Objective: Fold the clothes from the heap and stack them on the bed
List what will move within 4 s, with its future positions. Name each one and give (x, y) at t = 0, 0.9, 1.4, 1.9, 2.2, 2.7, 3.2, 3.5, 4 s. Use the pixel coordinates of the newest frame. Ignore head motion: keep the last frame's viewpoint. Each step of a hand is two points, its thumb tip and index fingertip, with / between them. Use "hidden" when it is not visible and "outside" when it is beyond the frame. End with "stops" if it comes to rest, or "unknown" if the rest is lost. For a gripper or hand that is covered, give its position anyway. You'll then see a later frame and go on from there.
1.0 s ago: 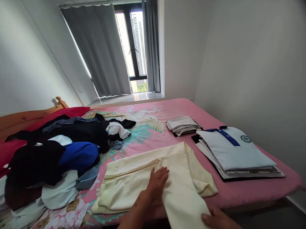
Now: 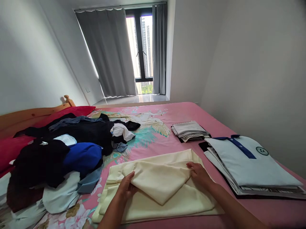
left hand: (135, 170)/(135, 170) (120, 175)/(117, 178) (116, 177)/(114, 181) (115, 171)/(114, 171) (115, 169)/(113, 169) (113, 171)/(111, 171) (153, 197)/(153, 178) (147, 172)/(148, 166) (139, 174)/(133, 168)
right hand: (192, 171)/(187, 165) (187, 169)/(186, 163) (187, 168)/(185, 160) (190, 160)/(188, 159) (187, 155)/(185, 156) (187, 155)/(185, 154) (186, 166)/(178, 162) (171, 163)/(167, 157) (172, 166)/(176, 158)

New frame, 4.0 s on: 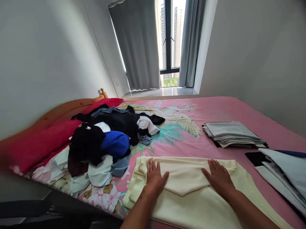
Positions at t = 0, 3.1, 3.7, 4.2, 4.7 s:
cream printed sweatshirt: (191, 193) (190, 190) (185, 190) (208, 194) (207, 196)
left hand: (166, 170)/(159, 162) (144, 175)/(148, 170) unknown
right hand: (204, 170)/(209, 162) (135, 180)/(142, 168) (150, 175)/(150, 166) (193, 193)/(188, 186) (158, 168)/(159, 160)

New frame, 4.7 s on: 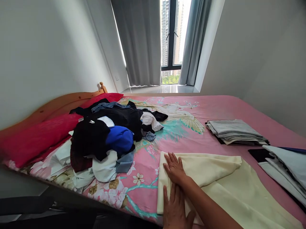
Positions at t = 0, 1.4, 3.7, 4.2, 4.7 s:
cream printed sweatshirt: (218, 190) (216, 191) (259, 187) (257, 189) (257, 191)
right hand: (165, 163)/(165, 155) (169, 176)/(170, 164) unknown

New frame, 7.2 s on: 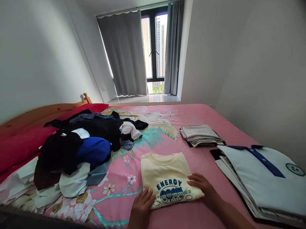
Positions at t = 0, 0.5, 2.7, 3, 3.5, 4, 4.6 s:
cream printed sweatshirt: (168, 179) (172, 197) (172, 206) (171, 204) (169, 199) (170, 196) (172, 199)
left hand: (146, 200)/(156, 193) (147, 222)/(155, 215) unknown
right hand: (192, 187)/(188, 180) (210, 211)/(202, 205) (210, 218)/(209, 227) (197, 201)/(197, 188) (173, 189)/(172, 175) (177, 183)/(176, 169) (177, 213)/(172, 194)

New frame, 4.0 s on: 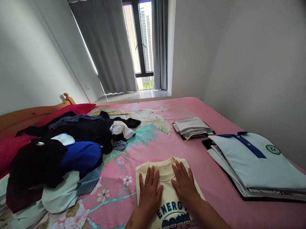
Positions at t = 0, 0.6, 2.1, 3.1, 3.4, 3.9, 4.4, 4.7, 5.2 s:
cream printed sweatshirt: (167, 194) (170, 196) (168, 194) (161, 169) (162, 168) (163, 170) (164, 171) (163, 171) (162, 168)
left hand: (158, 187)/(159, 172) (163, 214)/(168, 196) (147, 188)/(149, 181) (159, 167)/(159, 157) (160, 162)/(155, 151) (141, 159)/(136, 156) (142, 178)/(138, 172) (148, 173)/(148, 169) (144, 171)/(144, 165)
right hand: (174, 180)/(172, 166) (176, 210)/(169, 192) (189, 184)/(182, 178) (165, 162)/(162, 153) (162, 160)/(163, 149) (175, 155)/(179, 148) (187, 170)/(190, 165) (183, 165)/(181, 167) (183, 161)/(179, 160)

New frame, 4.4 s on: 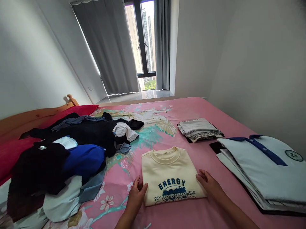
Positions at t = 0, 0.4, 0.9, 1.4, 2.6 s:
cream printed sweatshirt: (170, 176) (170, 177) (169, 174) (271, 168) (278, 154)
left hand: (147, 184)/(143, 176) (154, 178)/(153, 174) (149, 177)/(149, 169) (249, 160)/(231, 154) (264, 151)/(252, 148)
right hand: (196, 175)/(198, 169) (191, 171)/(189, 173) (192, 166)/(187, 165) outside outside

